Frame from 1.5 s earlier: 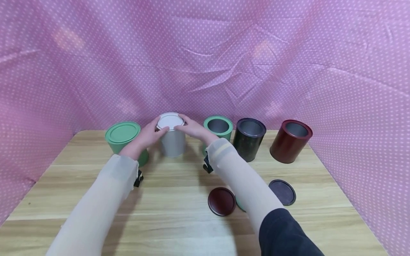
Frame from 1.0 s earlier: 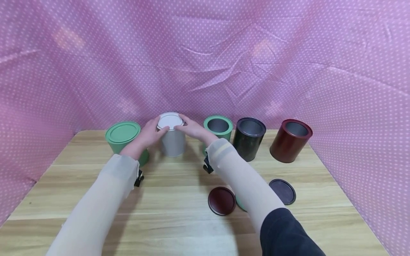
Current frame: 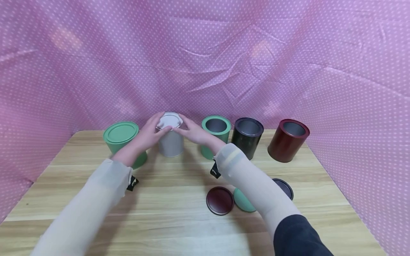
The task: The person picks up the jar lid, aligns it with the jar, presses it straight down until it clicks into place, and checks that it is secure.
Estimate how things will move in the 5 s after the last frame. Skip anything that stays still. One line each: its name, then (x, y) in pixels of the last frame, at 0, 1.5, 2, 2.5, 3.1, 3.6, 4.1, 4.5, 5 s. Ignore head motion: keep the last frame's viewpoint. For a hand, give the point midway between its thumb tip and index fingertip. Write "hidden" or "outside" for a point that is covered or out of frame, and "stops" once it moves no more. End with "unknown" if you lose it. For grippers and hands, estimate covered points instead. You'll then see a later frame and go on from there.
left hand: (165, 118) (184, 152) (200, 170) (211, 179) (227, 190) (235, 194) (241, 198) stops
right hand: (174, 120) (194, 156) (209, 170) (222, 179) (234, 188) (243, 193) (248, 197) stops

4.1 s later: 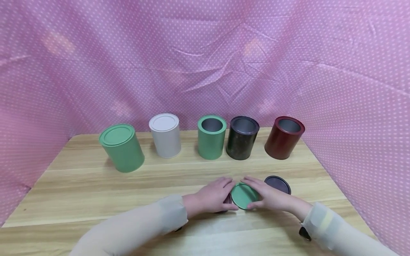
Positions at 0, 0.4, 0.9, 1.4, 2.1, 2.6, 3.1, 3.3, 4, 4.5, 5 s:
green round lid: (244, 196) (244, 196) (244, 196) (244, 196) (244, 195) (242, 195) (242, 191) (242, 191) (239, 184) (236, 176) (229, 166)
left hand: (234, 194) (235, 194) (233, 194) (234, 194) (233, 194) (232, 194) (233, 191) (233, 191) (231, 184) (227, 174) (218, 162)
right hand: (241, 193) (241, 193) (244, 193) (247, 193) (246, 194) (245, 194) (245, 190) (245, 189) (243, 183) (238, 176) (231, 166)

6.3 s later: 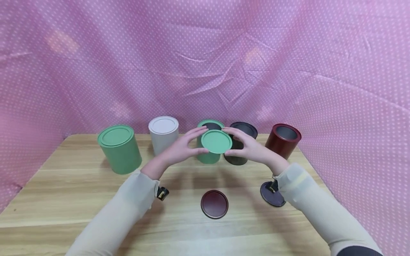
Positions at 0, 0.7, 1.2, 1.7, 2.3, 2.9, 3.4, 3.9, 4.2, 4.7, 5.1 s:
green round lid: (217, 142) (215, 128) (213, 123) (212, 122) (212, 127) stops
left hand: (206, 140) (205, 127) (203, 122) (202, 121) (203, 125) stops
right hand: (221, 142) (220, 129) (217, 123) (215, 122) (215, 126) stops

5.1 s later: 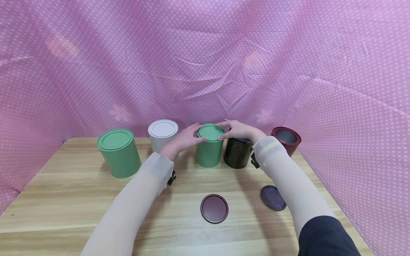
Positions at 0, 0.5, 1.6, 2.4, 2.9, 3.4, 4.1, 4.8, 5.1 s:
left hand: (202, 131) (207, 125) (241, 147) (262, 172) (265, 179) (268, 188) (262, 200) stops
right hand: (214, 130) (222, 124) (256, 148) (267, 172) (272, 181) (274, 189) (274, 196) stops

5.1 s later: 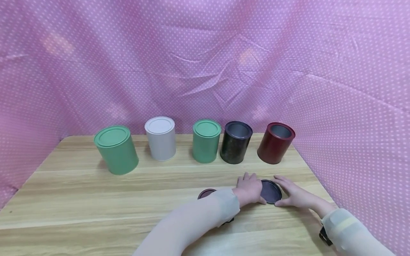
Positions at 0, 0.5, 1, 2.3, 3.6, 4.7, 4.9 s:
black round lid: (270, 191) (268, 190) (268, 189) (267, 178) (262, 156) (249, 132) (247, 130)
left hand: (259, 195) (258, 193) (258, 192) (259, 176) (254, 154) (241, 131) (240, 130)
right hand: (270, 192) (268, 190) (268, 189) (268, 179) (264, 156) (251, 134) (250, 131)

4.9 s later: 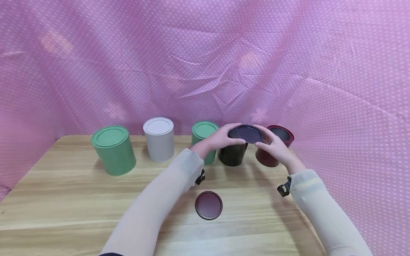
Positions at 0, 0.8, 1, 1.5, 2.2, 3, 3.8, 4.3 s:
black round lid: (248, 134) (240, 129) (238, 129) (237, 131) stops
left hand: (242, 133) (233, 128) (233, 130) stops
right hand: (251, 135) (242, 129) (241, 129) (239, 131) stops

